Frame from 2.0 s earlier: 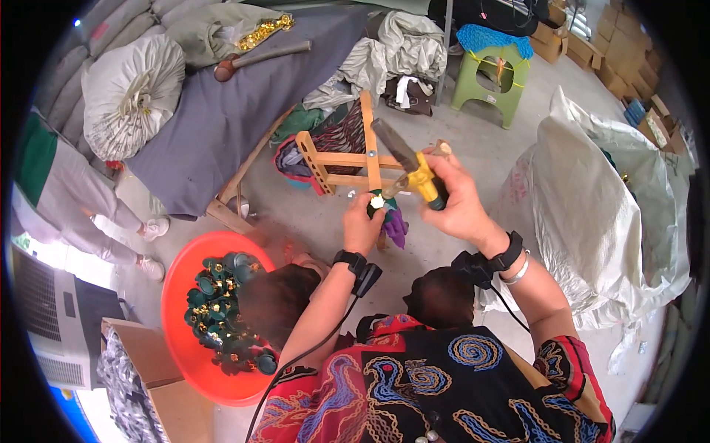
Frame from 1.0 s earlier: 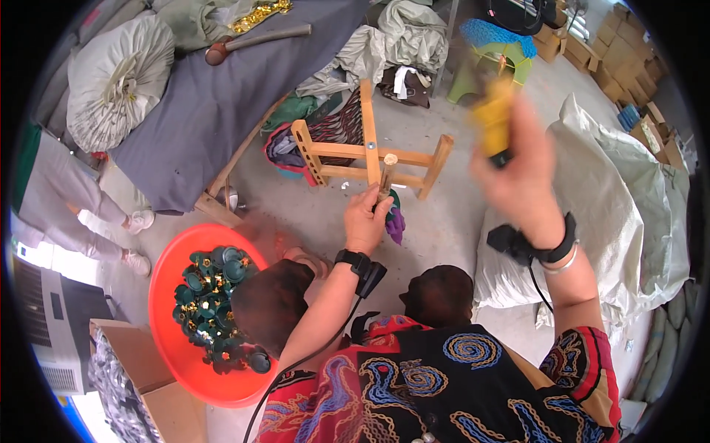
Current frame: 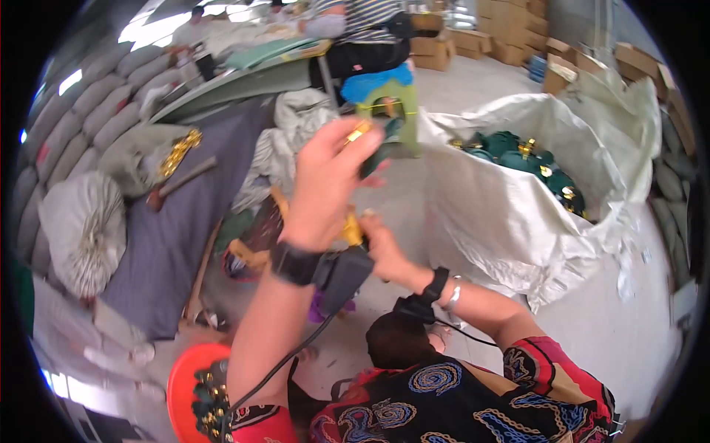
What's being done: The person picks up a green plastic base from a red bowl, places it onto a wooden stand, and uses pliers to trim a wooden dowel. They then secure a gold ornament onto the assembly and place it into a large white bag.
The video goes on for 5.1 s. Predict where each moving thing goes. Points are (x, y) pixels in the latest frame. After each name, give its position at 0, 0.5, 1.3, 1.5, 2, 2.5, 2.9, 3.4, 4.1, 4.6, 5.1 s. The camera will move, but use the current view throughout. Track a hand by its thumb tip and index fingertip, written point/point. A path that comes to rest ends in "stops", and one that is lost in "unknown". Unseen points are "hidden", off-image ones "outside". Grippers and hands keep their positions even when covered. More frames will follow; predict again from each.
yellow-handled pliers: (352, 229) (365, 228) (350, 230) (341, 232) (354, 228) (343, 230) (342, 218) (311, 264) (312, 221) (310, 272) (370, 214)
wooden dowel: (337, 255) (350, 252) (341, 254) (334, 260) (347, 255) (337, 256) (328, 251) (313, 243) (325, 262) (333, 259) (343, 256)
green base with gold ornament: hidden hidden hidden hidden hidden (238, 376) (240, 275) (327, 285) (329, 283) (325, 285) (320, 180)
left hand: (374, 132)/(378, 130) (223, 210)/(222, 200) (286, 386)/(279, 384) (285, 392)/(278, 387) (295, 396)/(290, 393) (244, 377)/(239, 374) (246, 284)/(233, 273) (329, 289)/(317, 277) (330, 283)/(320, 273) (325, 285)/(316, 276) (318, 187)/(314, 173)
right hand: (345, 255)/(349, 230) (367, 254)/(355, 228) (358, 255)/(341, 227) (350, 257)/(334, 231) (363, 256)/(351, 227) (350, 257)/(338, 226) (339, 245)/(330, 209) (325, 279)/(306, 251) (329, 244)/(299, 208) (327, 280)/(303, 258) (371, 240)/(372, 215)

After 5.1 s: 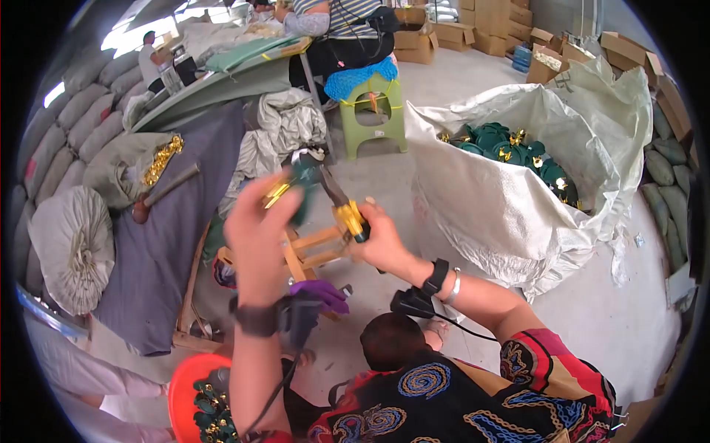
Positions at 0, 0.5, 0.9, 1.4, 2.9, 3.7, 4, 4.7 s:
yellow-handled pliers: (349, 215) (355, 229) (328, 241) (329, 228) (290, 283) (285, 277) (314, 220) (346, 232)
wooden dowel: (325, 259) (337, 255) (319, 272) (321, 259) (290, 256) (297, 245) (299, 241) (334, 254)
green base with gold ornament: hidden hidden hidden hidden (309, 296) (312, 289) (269, 274) hidden
left hand: (291, 192)/(287, 176) (202, 218)/(199, 207) (250, 417)/(244, 417) (244, 389)/(236, 389) (311, 299)/(305, 288) (310, 287)/(303, 285) (273, 276)/(265, 267) (182, 283)/(180, 277)
right hand: (352, 242)/(351, 216) (355, 257)/(341, 226) (336, 270)/(319, 243) (338, 258)/(321, 228) (306, 293)/(284, 268) (306, 288)/(279, 263) (318, 250)/(308, 220) (352, 263)/(340, 238)

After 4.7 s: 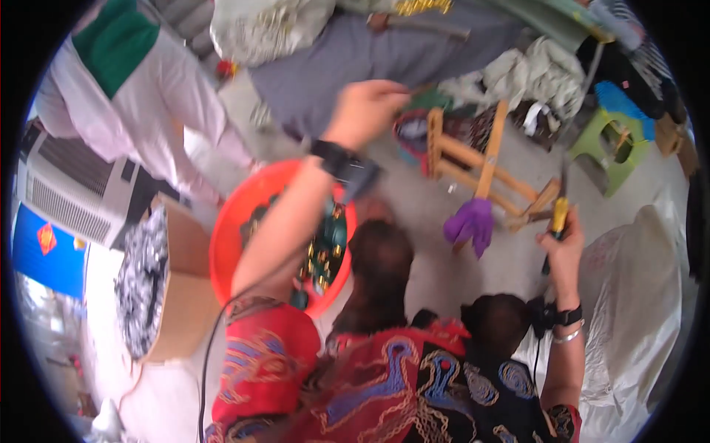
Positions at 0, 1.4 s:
yellow-handled pliers: (559, 214) (545, 192)
wooden dowel: (535, 217) (520, 197)
left hand: (401, 105)/(400, 100) (313, 176)/(308, 175)
right hand: (539, 239)/(549, 212) (529, 220)/(538, 188)

